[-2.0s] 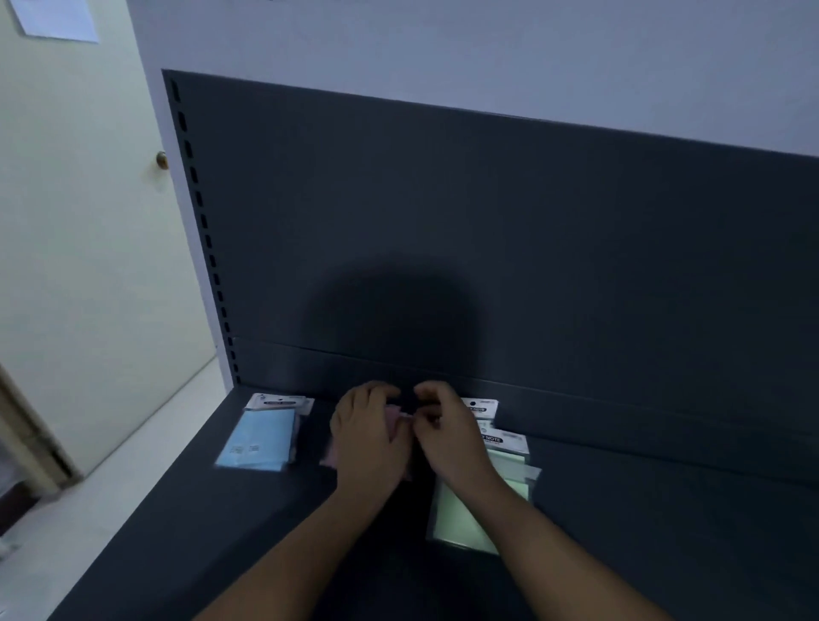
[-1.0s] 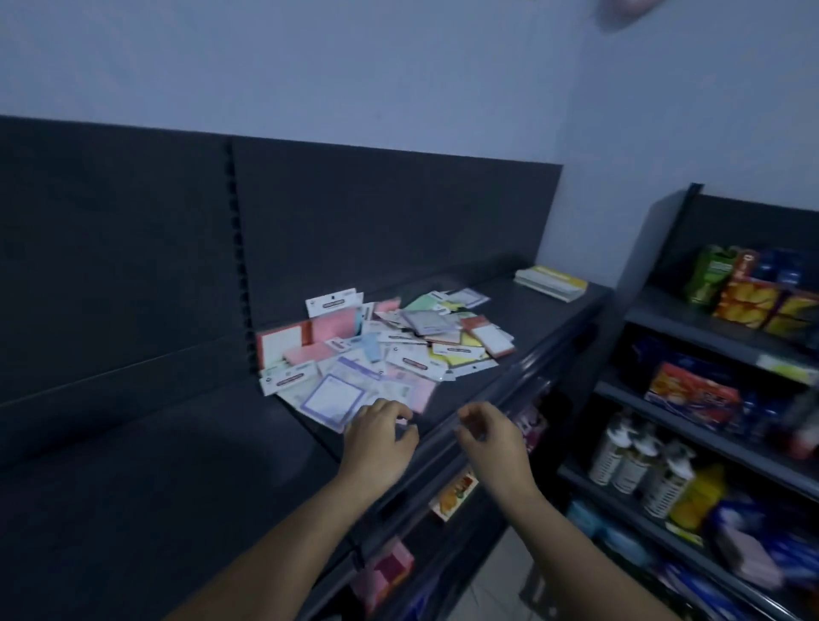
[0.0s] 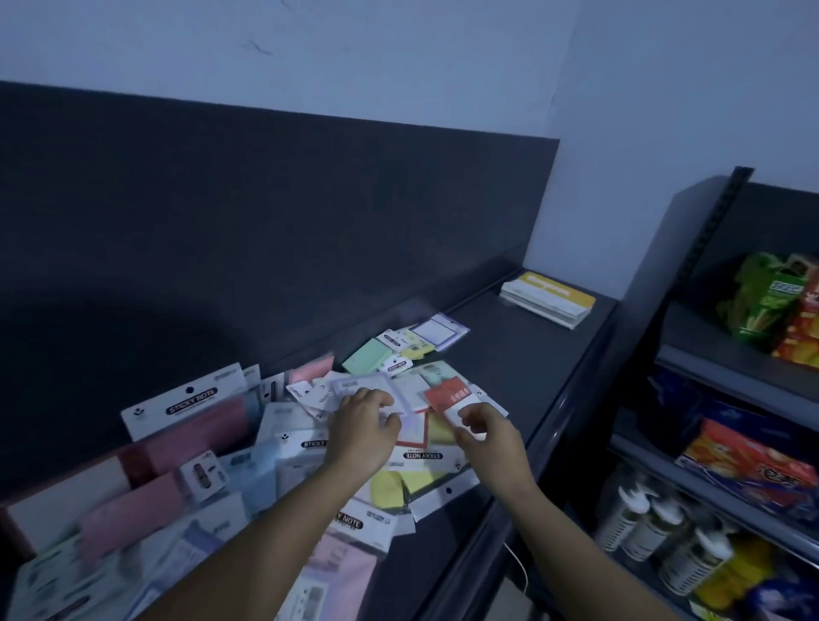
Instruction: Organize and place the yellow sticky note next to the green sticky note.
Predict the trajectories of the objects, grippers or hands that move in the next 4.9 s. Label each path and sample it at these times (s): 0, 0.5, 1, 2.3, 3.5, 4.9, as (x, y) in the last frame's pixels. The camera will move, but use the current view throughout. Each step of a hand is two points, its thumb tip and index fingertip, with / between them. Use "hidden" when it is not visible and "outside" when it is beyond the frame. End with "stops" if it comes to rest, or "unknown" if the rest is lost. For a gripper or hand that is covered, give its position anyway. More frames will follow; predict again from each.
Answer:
yellow sticky note pack with white header: (412, 344) (412, 344) (412, 344) (347, 403) (358, 394) hidden
pale purple sticky note pack: (371, 389) (371, 389) (371, 389) (391, 397) (366, 391) (366, 391)
left hand: (390, 409)/(389, 396) (396, 356)/(388, 347) (388, 357)/(385, 350) (327, 403)/(337, 399) (338, 400)/(339, 395) unknown
right hand: (454, 427)/(455, 418) (446, 356)/(442, 348) (421, 349)/(405, 329) (433, 360)/(418, 349) (401, 325)/(411, 338) unknown

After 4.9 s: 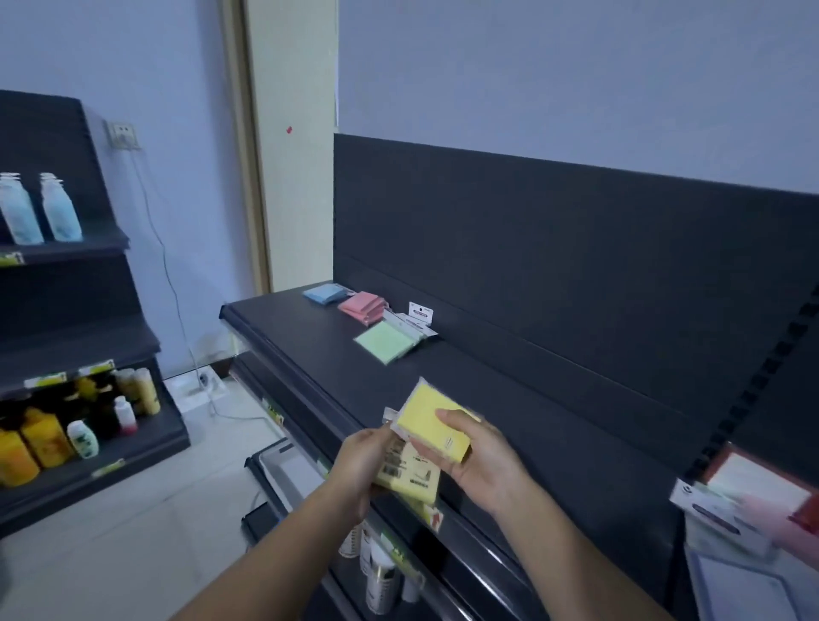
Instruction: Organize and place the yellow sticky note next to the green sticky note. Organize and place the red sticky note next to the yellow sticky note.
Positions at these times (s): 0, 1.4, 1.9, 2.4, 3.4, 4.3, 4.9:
yellow sticky note pack with white header: (409, 471) (453, 355) (464, 363) (449, 363) stops
narrow yellow sticky note pack: (435, 420) (454, 368) (460, 371) (451, 363) stops
left hand: (402, 416)/(407, 442) (437, 341)/(432, 322) (442, 358)/(446, 342) (473, 360)/(480, 352) outside outside outside
right hand: (429, 419)/(427, 412) (435, 359)/(450, 341) (438, 358)/(458, 343) (500, 401)/(518, 392) outside outside outside

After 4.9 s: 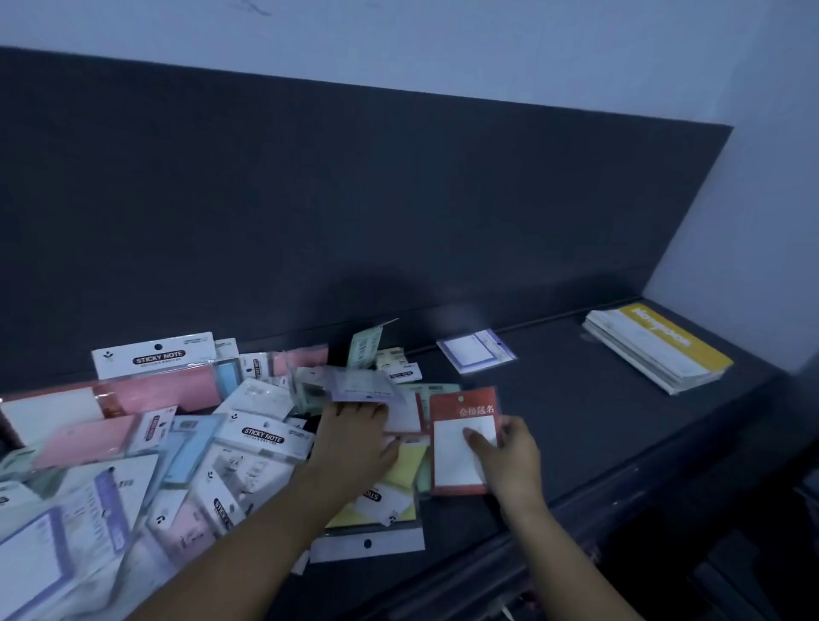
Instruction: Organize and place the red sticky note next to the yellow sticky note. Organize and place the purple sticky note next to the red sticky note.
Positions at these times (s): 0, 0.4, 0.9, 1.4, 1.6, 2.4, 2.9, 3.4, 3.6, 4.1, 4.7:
red-bordered sticky note pack: (463, 442) (460, 408) (264, 466) outside outside outside outside outside stops
second red-bordered sticky note pack: (402, 412) (389, 438) (199, 449) outside hidden hidden hidden hidden hidden hidden hidden
purple-bordered sticky note pack: (45, 551) (45, 551) (45, 551) (45, 551) (45, 551) (45, 551) (45, 551) (45, 551) (45, 551) (119, 514) (169, 479)
left hand: (400, 431)/(385, 398) (340, 475)/(362, 459) (88, 529)/(133, 477) outside outside outside outside outside outside (110, 554)/(65, 464) (162, 474)/(157, 453)
right hand: (465, 428)/(483, 428) (475, 395)/(480, 395) (265, 464)/(255, 463) outside outside outside outside outside outside (257, 549)/(256, 520) (370, 425)/(367, 430)

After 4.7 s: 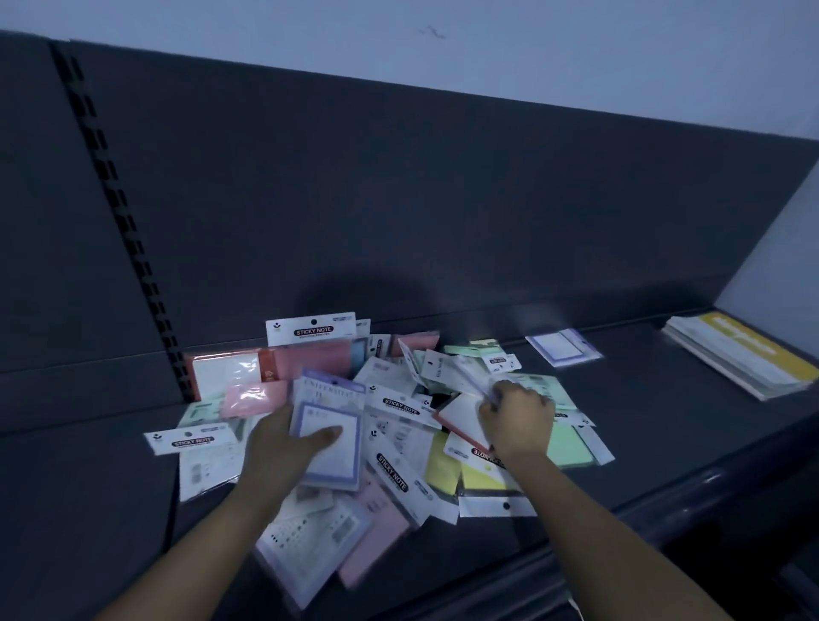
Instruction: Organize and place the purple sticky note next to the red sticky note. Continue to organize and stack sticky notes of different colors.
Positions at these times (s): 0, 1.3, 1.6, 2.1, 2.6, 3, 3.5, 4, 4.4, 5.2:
purple-bordered sticky note pack: (328, 435) (74, 467) (78, 473) (75, 466) (91, 459) stops
pale purple sticky note pack: (479, 380) (140, 486) (149, 495) hidden hidden hidden hidden hidden hidden hidden
green sticky note pack with white header: (544, 394) (544, 394) (544, 394) (544, 394) (544, 394) (544, 394) (544, 394) (544, 394) (525, 406) (565, 355)
narrow green sticky note pack: (473, 352) (473, 352) (473, 352) (473, 352) (473, 352) (473, 352) (473, 352) (473, 352) (458, 368) (466, 359)
left hand: (339, 427)/(330, 410) (5, 474)/(33, 457) outside/(9, 463) (34, 514)/(36, 465) (206, 516)/(222, 469) (432, 519)/(435, 486) (491, 476)/(490, 448) (492, 418)/(497, 401) (489, 390)/(483, 363) (499, 350)/(493, 343)
right hand: (495, 404)/(494, 409) outside/(46, 450) (30, 536)/(58, 478) (39, 538)/(68, 467) (281, 528)/(262, 507) (523, 547)/(502, 524) (575, 507)/(567, 477) (566, 448)/(567, 416) (559, 422)/(548, 382) (588, 348)/(591, 347)

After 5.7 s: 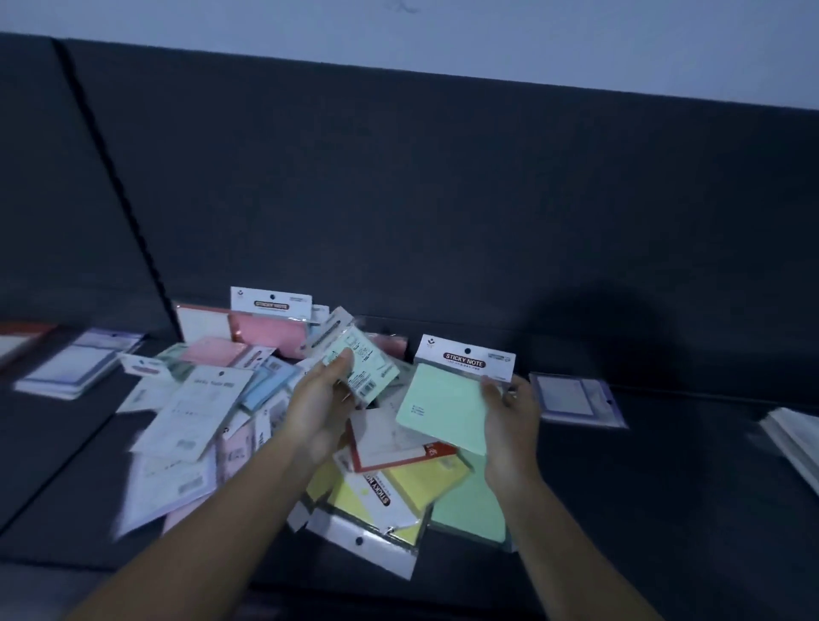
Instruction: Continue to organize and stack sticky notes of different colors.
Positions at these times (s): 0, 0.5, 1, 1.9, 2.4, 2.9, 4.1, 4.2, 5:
green sticky note pack with white header: (452, 399) (266, 434) outside outside outside outside outside stops
narrow green sticky note pack: (358, 364) (184, 435) outside outside outside outside outside stops
left hand: (353, 353)/(364, 359) (163, 406)/(175, 415) outside outside outside outside outside outside outside/(50, 451)
right hand: (482, 378)/(484, 373) (283, 402)/(282, 395) outside outside outside outside outside outside outside/(37, 525)

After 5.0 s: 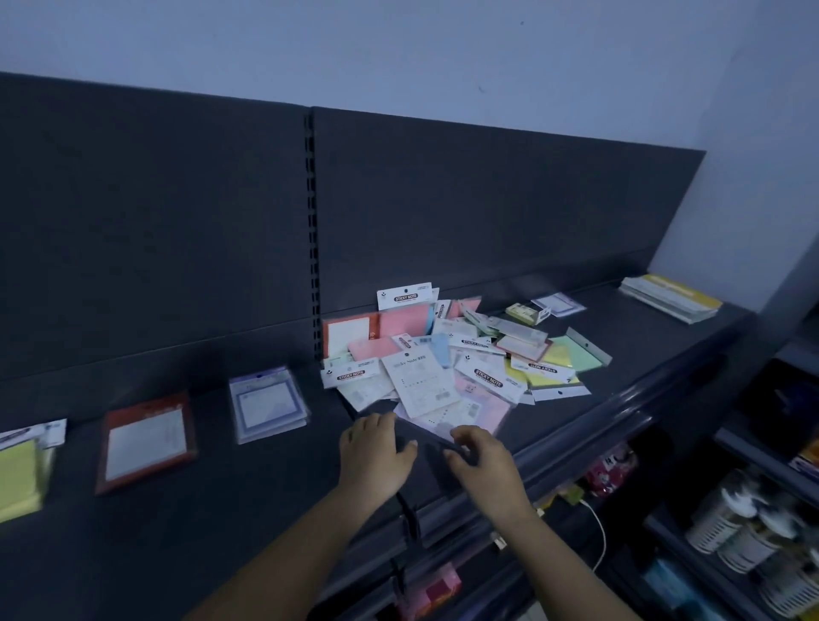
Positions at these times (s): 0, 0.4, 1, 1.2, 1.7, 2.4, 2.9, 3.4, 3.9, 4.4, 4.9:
narrow pink sticky note pack: (377, 347) (377, 347) (387, 352) (382, 352) (384, 317) (272, 392) outside outside outside outside outside
square pink sticky note pack: (485, 398) (485, 398) (485, 398) (479, 399) (479, 339) (363, 377) (74, 536) outside outside outside outside
left hand: (414, 432)/(395, 406) (412, 373)/(406, 348) (384, 350)/(378, 340) (399, 349)/(374, 338) (431, 317)/(401, 307) (362, 387)/(323, 384) (29, 570)/outside outside outside outside outside
right hand: (445, 448)/(449, 430) (461, 389)/(461, 375) (463, 366)/(471, 355) (469, 369)/(492, 358) (473, 305)/(467, 302) (373, 329)/(358, 334) (133, 509)/(113, 511) outside outside outside outside

